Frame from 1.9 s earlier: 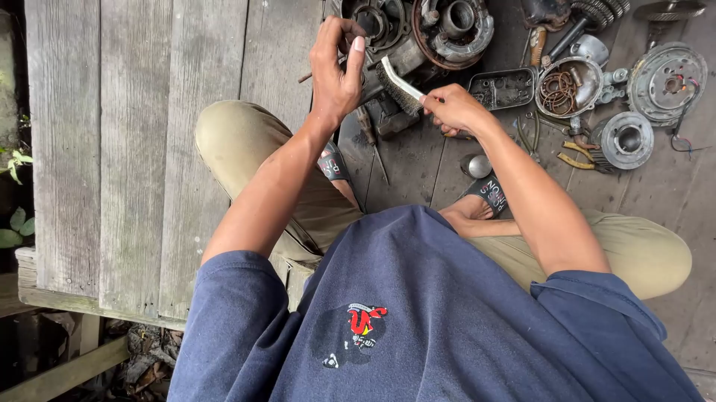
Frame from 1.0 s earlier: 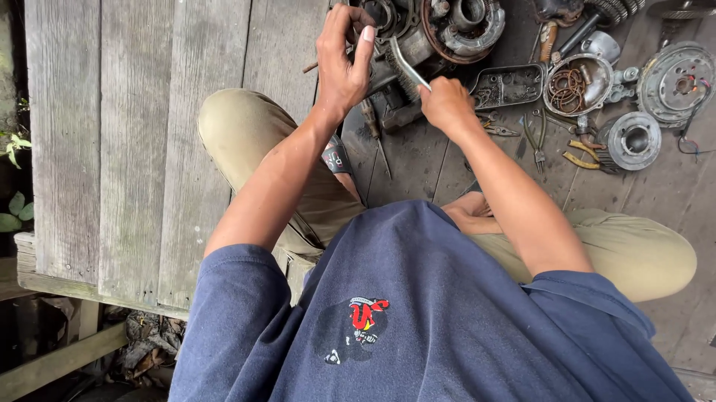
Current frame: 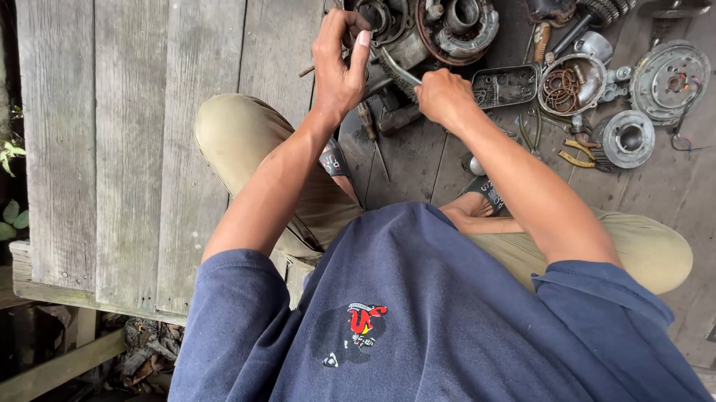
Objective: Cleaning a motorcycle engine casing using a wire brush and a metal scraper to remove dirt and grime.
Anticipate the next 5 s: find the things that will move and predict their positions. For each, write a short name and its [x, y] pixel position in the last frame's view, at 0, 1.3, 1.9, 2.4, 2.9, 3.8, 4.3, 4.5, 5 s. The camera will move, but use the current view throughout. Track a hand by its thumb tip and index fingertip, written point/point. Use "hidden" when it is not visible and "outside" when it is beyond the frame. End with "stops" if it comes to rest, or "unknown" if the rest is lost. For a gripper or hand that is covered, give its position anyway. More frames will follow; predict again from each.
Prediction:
wire brush with red handle: [407, 77] [426, 105] [425, 90] [432, 148] [451, 159] [451, 159] [451, 159] [459, 172] [447, 124]
left hand: [365, 36]/[366, 33] [345, 45]/[353, 40] [350, 49]/[360, 46] [350, 57]/[353, 55] [379, 63]/[380, 63] [389, 65]/[391, 61] [386, 68]/[386, 69] [384, 69]/[386, 71] [374, 73]/[378, 75]
right hand: [422, 88]/[432, 100] [433, 130]/[437, 106] [437, 113]/[433, 94] [456, 164]/[448, 156] [424, 145]/[433, 138] [463, 115]/[468, 121] [462, 139]/[463, 141] [480, 159]/[487, 161] [458, 144]/[467, 158]

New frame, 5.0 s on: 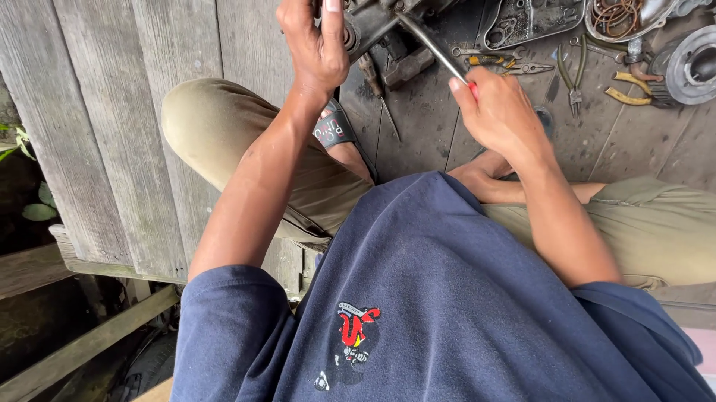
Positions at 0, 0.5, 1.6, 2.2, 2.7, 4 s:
wire brush with red handle: [443, 58] [376, 51] [410, 31] [420, 40] [426, 43] [408, 25]
left hand: outside outside outside outside outside [357, 59]/[338, 25]
right hand: [459, 83]/[472, 100] [398, 60]/[409, 88] [413, 61]/[428, 68] [434, 75]/[429, 60] [432, 73]/[435, 60] [424, 52]/[428, 46]

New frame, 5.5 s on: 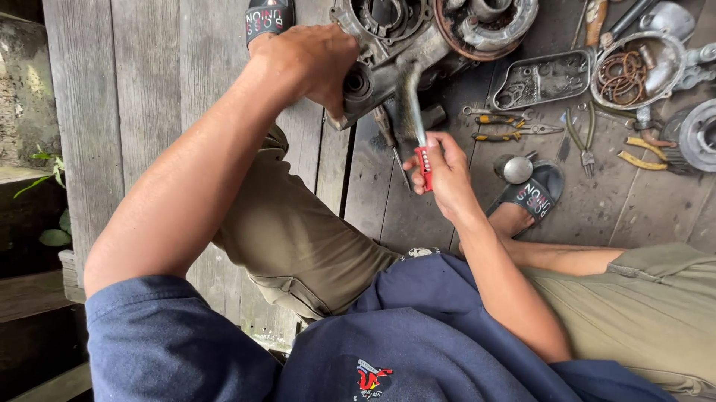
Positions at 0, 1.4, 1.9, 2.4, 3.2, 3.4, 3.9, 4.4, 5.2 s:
wire brush with red handle: [416, 123] [437, 122] [370, 98] [370, 105] [378, 122] [417, 142] [383, 143] [304, 135] [319, 109]
left hand: [332, 119]/[330, 80] [303, 57]/[299, 54] [354, 158]/[359, 154] [362, 160]/[371, 155] [378, 171]/[386, 163] [406, 182]/[399, 182] [400, 160]/[423, 179] [309, 162]/[306, 171] [335, 130]/[352, 140]
right hand: [431, 140]/[420, 139] [464, 161]/[457, 131] [411, 138]/[383, 105] [404, 144]/[380, 108] [413, 157]/[385, 125] [445, 178]/[427, 146] [404, 211]/[394, 171] [474, 158]/[466, 114] outside/[343, 3]

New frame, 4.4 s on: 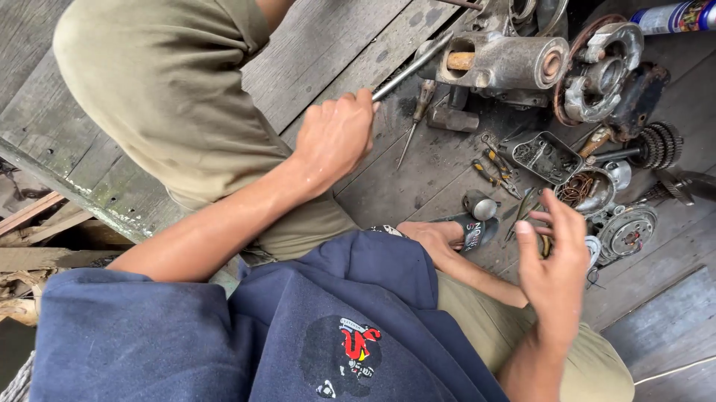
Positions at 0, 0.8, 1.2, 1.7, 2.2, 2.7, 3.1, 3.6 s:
wire brush with red handle: [394, 80] [418, 68] [415, 62] [418, 84] [420, 94] [400, 84] [404, 67] [406, 95]
left hand: [374, 107]/[358, 111] [415, 100]/[415, 121] [415, 92]/[415, 114] [416, 113]/[415, 135] [417, 126]/[413, 143] [403, 114]/[405, 133] [403, 103]/[403, 122] [407, 116]/[408, 135]
right hand: [520, 224]/[545, 191] [580, 1]/[569, 28] outside/[517, 4] outside outside/[513, 1] outside outside outside

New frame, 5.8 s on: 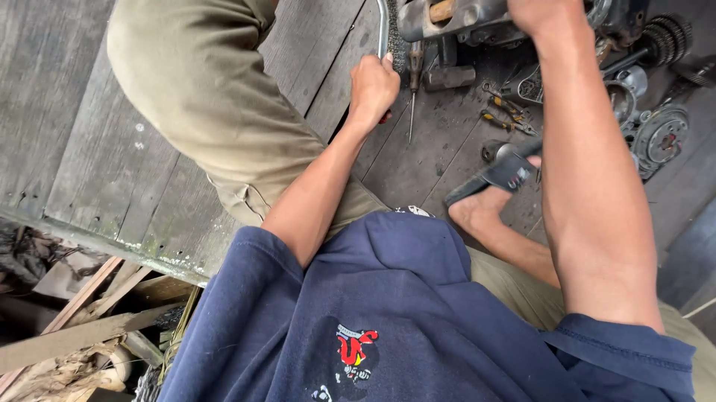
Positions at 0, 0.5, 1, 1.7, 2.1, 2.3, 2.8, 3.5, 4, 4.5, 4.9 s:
wire brush with red handle: [385, 47] [391, 46] [382, 26] [399, 19] [402, 22] [405, 18] [405, 15] [396, 9] [406, 36] [404, 37] [427, 76]
left hand: [386, 57]/[387, 80] [391, 57]/[392, 79] [392, 50]/[393, 70] [403, 42]/[402, 61] [407, 44]/[404, 63] [412, 51]/[411, 70] [410, 42]/[410, 61] [405, 34]/[406, 55] [410, 61]/[411, 81] [409, 64]/[409, 84] [433, 98]/[431, 111]

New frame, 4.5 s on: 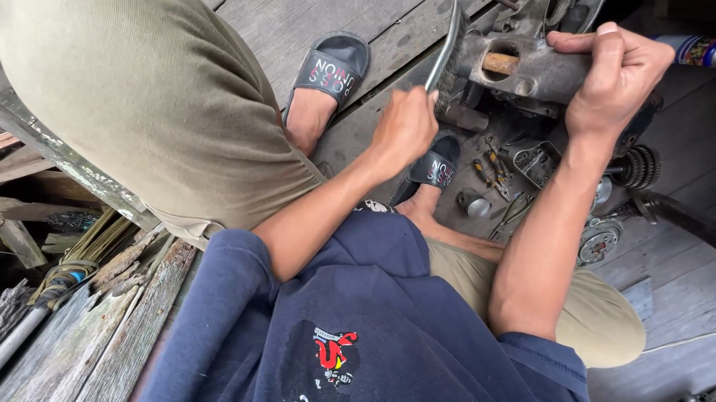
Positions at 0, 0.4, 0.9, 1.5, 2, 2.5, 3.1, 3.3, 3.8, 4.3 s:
wire brush with red handle: [441, 65] [439, 108] [426, 79] [443, 74] [455, 67] [468, 50] [461, 43] [464, 62] [462, 45] [468, 32]
left hand: [432, 93]/[422, 110] [435, 131]/[426, 141] [425, 106]/[423, 125] [439, 100]/[435, 119] [447, 98]/[441, 114] [462, 79]/[454, 98] [446, 68]/[428, 82] [449, 89]/[434, 105] [449, 82]/[438, 102] [459, 65]/[446, 86]
right hand: [606, 36]/[564, 52] [611, 34]/[570, 55] [608, 39]/[567, 63] [616, 35]/[569, 56] [617, 29]/[569, 46] [632, 27]/[591, 32] [584, 43]/[567, 43] [603, 38]/[582, 34] [592, 42]/[564, 32] [593, 41]/[565, 32]

